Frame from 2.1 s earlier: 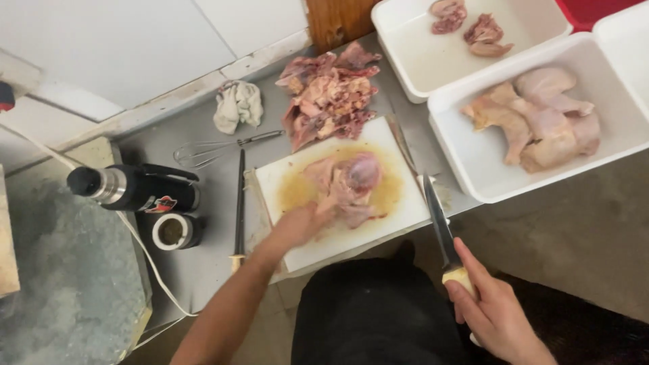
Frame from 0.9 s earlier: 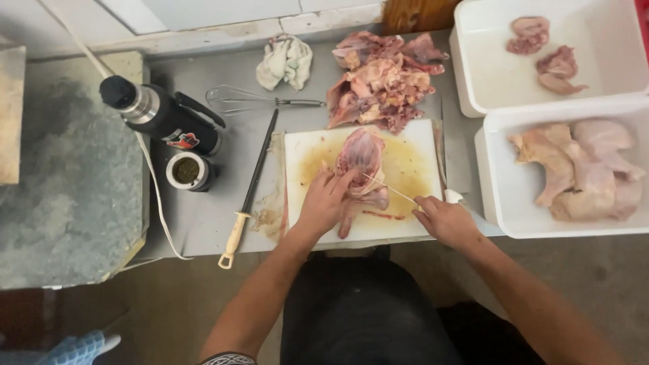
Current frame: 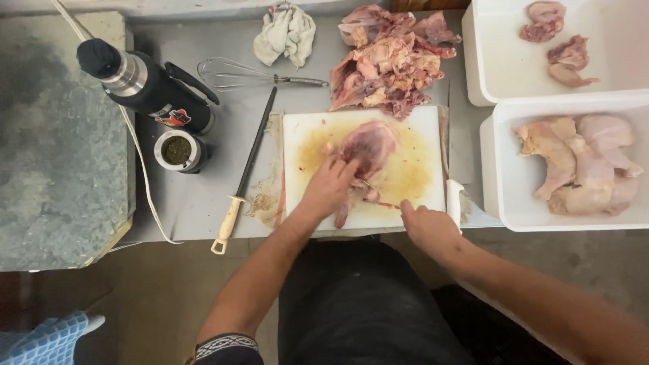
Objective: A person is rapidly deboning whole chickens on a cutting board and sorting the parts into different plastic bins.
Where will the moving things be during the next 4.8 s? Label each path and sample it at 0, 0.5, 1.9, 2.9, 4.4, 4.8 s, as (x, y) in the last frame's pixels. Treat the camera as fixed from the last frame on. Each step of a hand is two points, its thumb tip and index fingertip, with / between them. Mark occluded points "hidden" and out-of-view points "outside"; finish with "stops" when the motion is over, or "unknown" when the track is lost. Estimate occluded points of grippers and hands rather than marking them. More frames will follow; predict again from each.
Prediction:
boning knife with cream handle: (393, 206) (387, 194) (421, 225) (392, 206) (370, 204) (374, 198)
chicken carcass: (366, 158) (361, 153) (361, 142) (328, 186) (329, 158) (333, 161)
left hand: (347, 179)/(359, 159) (348, 178)/(357, 163) (357, 172)/(352, 160) (335, 210)/(307, 183) (339, 173)/(317, 163) (342, 177)/(322, 163)
right hand: (412, 222)/(414, 220) (400, 206)/(401, 203) (437, 243)/(439, 240) (405, 222)/(411, 214) (371, 222)/(380, 220) (390, 223)/(400, 222)

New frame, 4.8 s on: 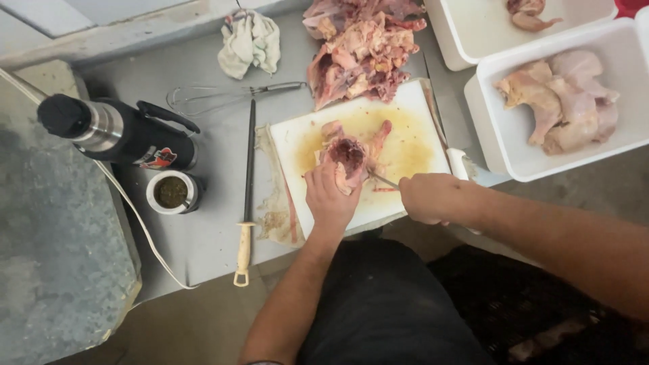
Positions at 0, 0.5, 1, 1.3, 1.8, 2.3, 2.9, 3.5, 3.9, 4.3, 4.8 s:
boning knife with cream handle: (391, 184) (386, 181) (390, 174) (427, 198) (461, 209) (405, 179) (391, 191) (394, 189) (432, 231) (417, 243) (450, 187)
chicken carcass: (347, 158) (347, 154) (355, 146) (354, 154) (331, 157) (374, 184) (365, 187) (374, 184) (372, 172) (376, 166) (393, 160)
left hand: (360, 171)/(337, 163) (360, 169)/(335, 158) (363, 169)/(338, 153) (360, 179)/(341, 150) (387, 147)/(383, 143) (364, 142)/(338, 140) (360, 143)/(335, 123) (374, 140)/(349, 116) (365, 132)/(346, 124) (358, 181)/(359, 139) (365, 169)/(354, 161)
right hand: (415, 203)/(424, 200) (403, 198)/(406, 196) (400, 186)/(402, 193) (439, 215)/(441, 208) (462, 232)/(467, 217) (407, 184)/(396, 178) (387, 189)/(386, 181) (388, 183)/(385, 180) (433, 242)/(438, 254) (419, 254)/(428, 255) (457, 205)/(460, 197)

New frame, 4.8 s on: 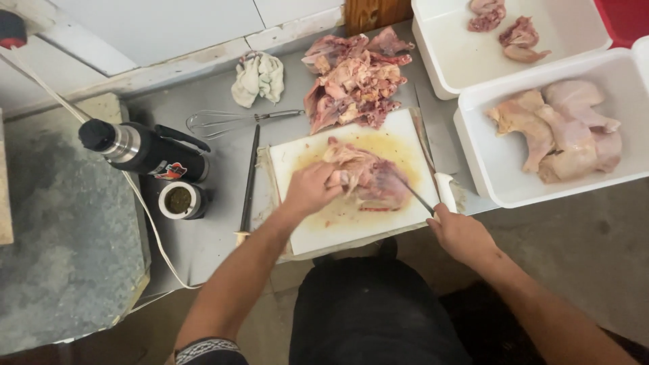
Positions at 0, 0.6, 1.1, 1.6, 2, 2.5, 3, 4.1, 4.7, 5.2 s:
boning knife with cream handle: (428, 208) (378, 223) (371, 205) (440, 197) (400, 187) (389, 197) (407, 186) (391, 232) (366, 186) (377, 195)
chicken carcass: (370, 178) (370, 162) (367, 165) (371, 172) (366, 192) (354, 199) (363, 200) (358, 190) stops
left hand: (343, 185)/(334, 178) (346, 182)/(344, 183) (354, 174)/(351, 174) (345, 205)/(348, 196) (352, 186)/(340, 176) (335, 183)/(326, 189) (336, 184)/(345, 190) (316, 157)/(316, 170) (313, 156)/(307, 163) (302, 160)/(297, 166)
right hand: (433, 225)/(438, 218) (373, 232)/(377, 233) (363, 215)/(371, 212) (423, 211)/(428, 213) (378, 196)/(393, 186) (372, 212)/(390, 196) (390, 201)/(403, 191) (389, 240)/(380, 207) (369, 193)/(356, 177) (385, 206)/(369, 185)

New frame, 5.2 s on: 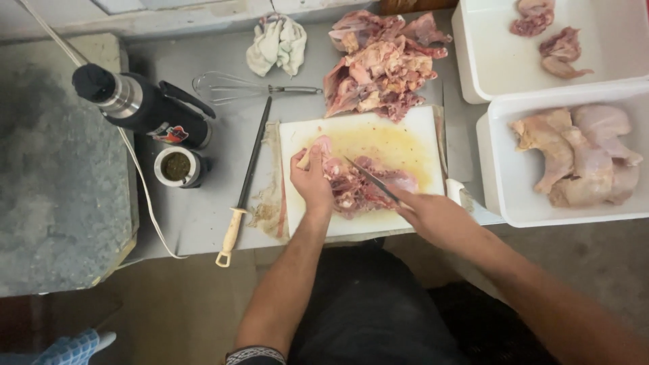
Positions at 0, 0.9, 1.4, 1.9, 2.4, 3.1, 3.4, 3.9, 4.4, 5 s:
boning knife with cream handle: (393, 198) (410, 212) (385, 236) (370, 259) (363, 210) (386, 208) (394, 193) (412, 233) (391, 220) (351, 180)
chicken carcass: (367, 188) (381, 175) (388, 170) (375, 168) (376, 171) (388, 168) (403, 154) stops
chicken wing piece: hidden hidden hidden hidden (315, 191) (326, 185) (331, 178) (332, 177) (334, 187) (336, 188)
chicken wing piece: hidden hidden hidden hidden (311, 174) (325, 163) (334, 154) (335, 154) (349, 157) (344, 155)
left hand: (318, 147)/(311, 152) (354, 189)/(351, 167) (357, 209)/(345, 175) (342, 216)/(333, 180) (323, 212)/(323, 184) (318, 196)/(322, 172) (325, 187)/(328, 163) (329, 184)/(324, 161) (331, 184)/(328, 170) (331, 182)/(328, 168)
right hand: (399, 211)/(386, 186) (418, 236)/(408, 214) (386, 245)/(386, 219) (371, 270)/(372, 241) (372, 233)/(362, 208) (392, 231)/(384, 204) (394, 213)/(389, 188) (423, 262)/(416, 233) (392, 238)/(386, 211) (353, 196)/(369, 193)

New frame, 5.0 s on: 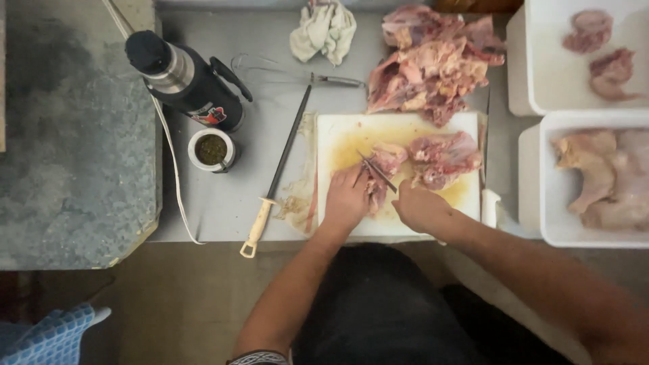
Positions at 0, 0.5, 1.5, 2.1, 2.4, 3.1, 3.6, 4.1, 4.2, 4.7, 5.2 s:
boning knife with cream handle: (389, 185) (396, 204) (417, 191) (402, 210) (389, 210) (385, 209) (387, 205) (401, 215) (394, 210) (392, 203) (390, 205)
chicken neck piece with skin: hidden hidden (360, 211) (361, 209) (361, 214) (361, 214) (336, 214) (343, 209) (344, 209) (358, 203) (366, 207)
chicken wing piece: (373, 191) (373, 196) (367, 185) (366, 172) (371, 179) (378, 173) (377, 179) (382, 186) (382, 186) (382, 186) (372, 166)
left hand: (370, 184)/(367, 170) (370, 188)/(367, 172) (369, 182)/(374, 167) (365, 223)/(362, 210) (380, 167)/(370, 154) (388, 164)/(371, 143) (385, 191)/(372, 174) (372, 209)/(365, 205) (371, 208)/(367, 209) (380, 209)/(366, 205) (386, 157)/(369, 143)
right hand: (391, 202)/(406, 199) (395, 215)/(409, 208) (416, 205)/(426, 200) (411, 221)/(414, 210) (392, 220)/(402, 212) (386, 215)/(399, 209) (385, 215)/(400, 210) (406, 226)/(418, 218) (397, 220)/(409, 215) (392, 212)/(404, 204) (390, 213)/(403, 208)

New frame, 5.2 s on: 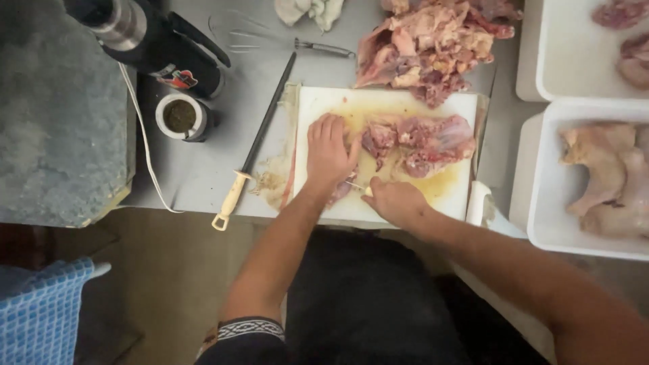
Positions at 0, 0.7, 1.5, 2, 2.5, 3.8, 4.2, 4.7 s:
boning knife with cream handle: (366, 190) (369, 196) (431, 233) (505, 294) (510, 299) (489, 279) (512, 292) (510, 253)
chicken neck piece with skin: (340, 191) (326, 195) (309, 178) (467, 157) outside stops
chicken wing piece: (340, 147) (335, 156) (335, 156) (335, 156) (335, 156) (400, 159) (533, 127) (646, 25)
chicken wing piece: (378, 141) (378, 141) (378, 141) (378, 141) hidden (397, 188) (535, 149) outside
left hand: (359, 138)/(342, 121) (348, 195)/(338, 181) (323, 184)/(321, 179) (567, 143)/(561, 148) (507, 92)/(507, 74) (397, 180)/(395, 165) (588, 102)/(545, 108) (496, 69)/(480, 76)
right hand: (364, 199)/(381, 193) (368, 204)/(385, 199) (427, 242)/(441, 235) (491, 302)/(501, 315) (496, 307)/(506, 314) (477, 286)/(476, 297) (499, 295)/(498, 306) (497, 260)/(486, 271)

